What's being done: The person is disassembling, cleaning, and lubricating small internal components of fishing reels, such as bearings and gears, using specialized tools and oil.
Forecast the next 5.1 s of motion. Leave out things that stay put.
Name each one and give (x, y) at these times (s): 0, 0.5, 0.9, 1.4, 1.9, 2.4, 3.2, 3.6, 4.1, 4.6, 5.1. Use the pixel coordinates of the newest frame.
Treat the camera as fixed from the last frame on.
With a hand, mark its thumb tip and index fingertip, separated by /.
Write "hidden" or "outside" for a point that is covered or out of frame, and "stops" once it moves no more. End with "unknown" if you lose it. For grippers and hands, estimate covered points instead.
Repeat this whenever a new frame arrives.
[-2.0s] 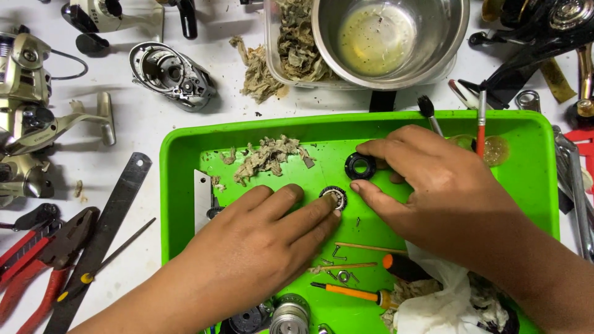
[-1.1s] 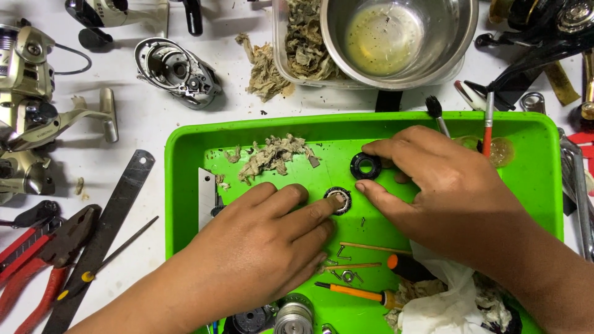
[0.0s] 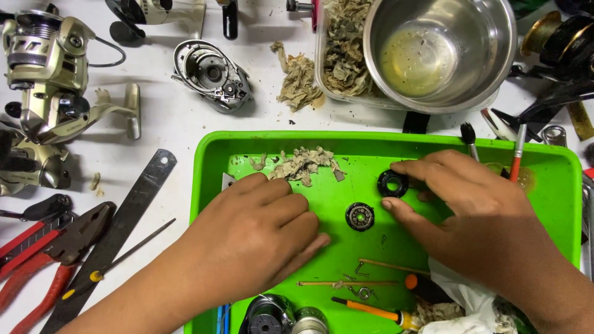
black plastic ring cap: (392, 184) (389, 187) (377, 209) (354, 220) (355, 219) (356, 218) (355, 220) (355, 221) (359, 222) stops
left hand: (332, 236)/(292, 239) (316, 228)/(313, 223) (302, 221)/(310, 221) (311, 219)/(306, 227) (313, 218)/(304, 227) (311, 217)/(303, 225) (315, 235)/(338, 192) (323, 238)/(364, 183) (339, 230)/(401, 161) (345, 234)/(395, 160) (347, 241)/(391, 159)
right hand: (390, 205)/(393, 170) (386, 205)/(391, 174) (376, 231)/(377, 196) (354, 240)/(355, 205) (352, 239)/(358, 204) (352, 240)/(359, 204) (354, 243)/(351, 214) (358, 239)/(354, 222) (359, 236)/(355, 213) stops

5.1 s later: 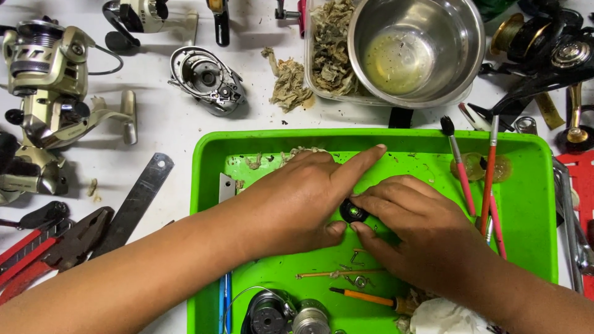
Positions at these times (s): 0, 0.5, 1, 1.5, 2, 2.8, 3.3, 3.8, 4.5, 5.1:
left hand: (342, 231)/(379, 150) (338, 221)/(369, 152) (342, 227)/(373, 158) (341, 216)/(346, 203) (335, 237)/(359, 207) (320, 239)/(359, 207) (309, 241)/(356, 208) (311, 240)/(356, 210) (320, 243)/(357, 210) (327, 239)/(356, 215)
right hand: (354, 224)/(350, 202) (355, 224)/(355, 205) (351, 230)/(360, 208) (352, 227)/(361, 209) (356, 227)/(360, 204) (403, 208)/(392, 182) (470, 172)/(462, 166) (393, 230)/(400, 234) (374, 232)/(392, 240) (361, 202)/(365, 205)

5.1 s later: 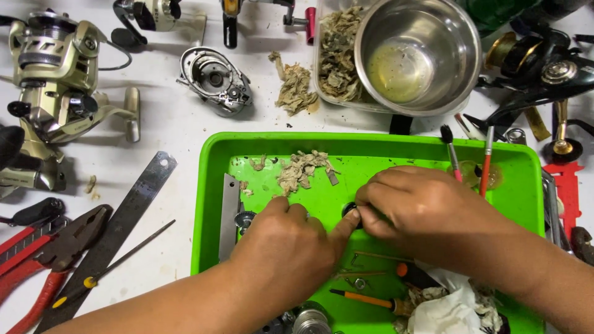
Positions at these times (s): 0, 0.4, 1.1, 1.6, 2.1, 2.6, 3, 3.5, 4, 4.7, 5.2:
yellow and white screwdriver with orange shaft: (395, 305) (395, 305) (395, 305) (395, 305) (395, 305) (388, 307) (460, 319) outside (529, 178) (440, 208) (435, 209)
left hand: (327, 242)/(356, 219) (333, 236)/(351, 225) (322, 246)/(356, 219) (302, 244)/(350, 216) (303, 238)/(350, 213) (308, 240)/(351, 215) (305, 237)/(352, 213) (303, 239)/(351, 214) (303, 240)/(353, 215) (309, 238)/(354, 217) (311, 237)/(354, 217)
right hand: (363, 206)/(366, 209) (369, 217)/(371, 214) (363, 215)/(372, 217) outside (476, 316)/(470, 283) (413, 322)/(411, 325) outside/(449, 307) outside/(563, 233) (567, 194)/(567, 130) (433, 224)/(504, 176) (423, 224)/(491, 176)

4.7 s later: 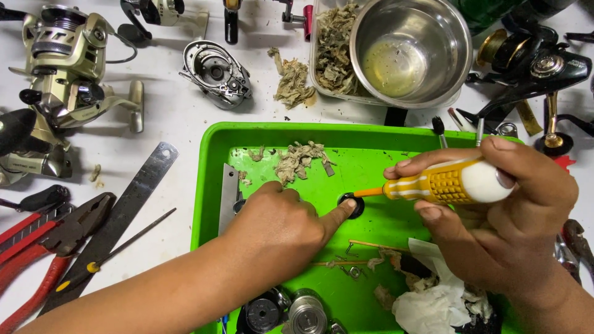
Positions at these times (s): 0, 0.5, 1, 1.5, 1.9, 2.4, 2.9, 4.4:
yellow and white screwdriver with orange shaft: (432, 186) (427, 187) (425, 189) (423, 190) (411, 221) (412, 224) (402, 200) (397, 197)
right hand: (425, 202)/(487, 147) (416, 202)/(476, 148) (413, 204)/(472, 154) (412, 206)/(470, 160) (414, 244)/(449, 215) (414, 249)/(448, 225) (385, 224)/(425, 186) (386, 225)/(403, 181)

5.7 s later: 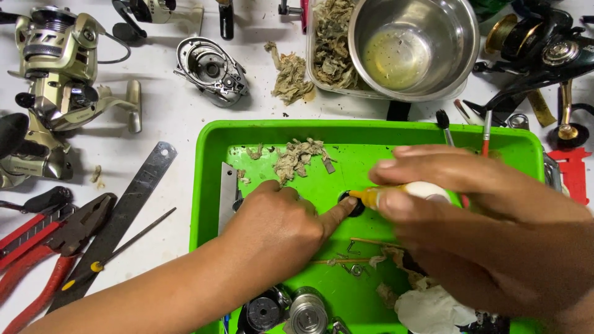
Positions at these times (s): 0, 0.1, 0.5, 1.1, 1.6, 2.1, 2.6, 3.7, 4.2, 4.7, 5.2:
yellow and white screwdriver with orange shaft: (394, 196) (395, 198) (400, 195) (392, 193) (396, 192) (393, 194) (399, 190) (397, 189) (573, 210) (454, 296) (477, 306)
left hand: (310, 224)/(352, 203) (310, 224)/(351, 202) (311, 224)/(351, 202) (310, 222)/(352, 202) (313, 224)/(351, 202) (312, 226)/(351, 203) (313, 226)/(351, 203) (315, 227)/(351, 202) (305, 224)/(350, 199) (321, 230)/(352, 201) (322, 230)/(350, 204)
right hand: (409, 231)/(398, 190) (397, 233)/(410, 187) (382, 232)/(396, 202) (405, 224)/(400, 189) (386, 222)/(402, 187) (388, 225)/(400, 187) (396, 219)/(394, 185) (392, 211)/(388, 161) (439, 212)/(456, 161) (415, 278)/(421, 226) (363, 232)/(347, 198)

